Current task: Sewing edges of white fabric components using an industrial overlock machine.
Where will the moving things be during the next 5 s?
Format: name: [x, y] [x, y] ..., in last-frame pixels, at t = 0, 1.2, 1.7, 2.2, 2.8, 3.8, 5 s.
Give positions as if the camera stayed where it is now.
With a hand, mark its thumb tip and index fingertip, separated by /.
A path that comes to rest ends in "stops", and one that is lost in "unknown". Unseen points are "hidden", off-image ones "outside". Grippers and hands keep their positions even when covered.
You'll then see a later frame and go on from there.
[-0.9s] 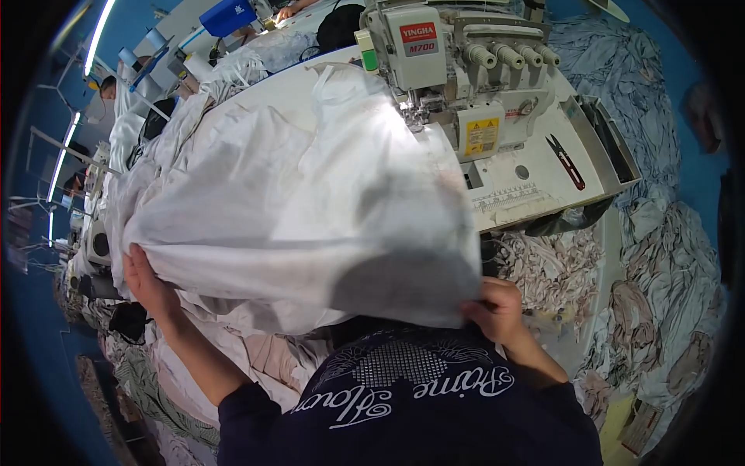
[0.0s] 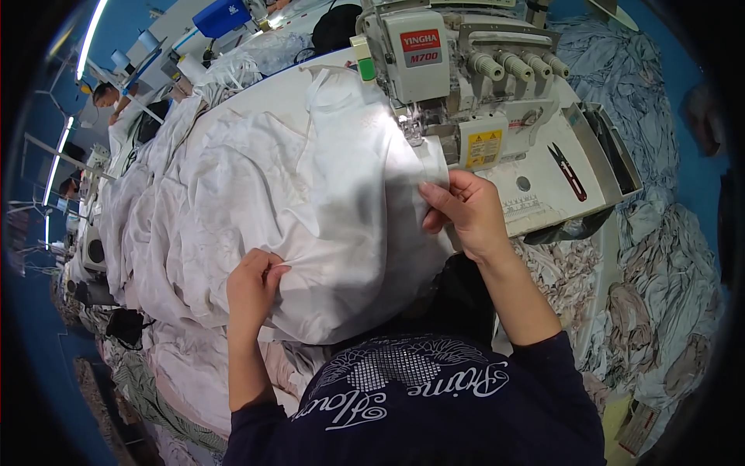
white garment with pale pink lining: [343, 216] [358, 199] [348, 233] [359, 215] [369, 209] [354, 225] [320, 178]
left hand: [281, 265]/[276, 260] [300, 90]/[303, 84] [306, 292]/[284, 290] [388, 295]/[379, 259] [383, 277]/[391, 256] [238, 265]/[231, 263] [180, 48]/[191, 39]
right hand: [425, 187]/[422, 190] [434, 181]/[433, 187] [435, 180]/[433, 186] [438, 176]/[439, 179] [443, 174]/[441, 177] [429, 185]/[433, 193] [429, 190]/[436, 197]

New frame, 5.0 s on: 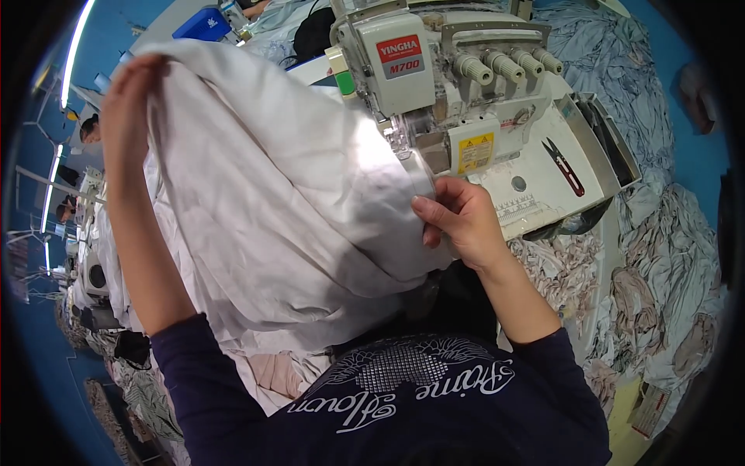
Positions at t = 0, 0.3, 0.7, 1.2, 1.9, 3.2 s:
white garment with pale pink lining: [309, 198] [342, 223] [310, 211] [333, 218] [296, 207] [288, 175]
left hand: [156, 73]/[166, 61] [269, 245]/[267, 230] [162, 111]/[160, 103] [250, 264]/[251, 260] [143, 91]/[153, 80] [151, 29]/[142, 25]
right hand: [421, 201]/[430, 207] [415, 204]/[424, 209] [418, 202]/[418, 205] [420, 199]/[417, 202] [417, 205]/[413, 206] [423, 198]/[418, 198]

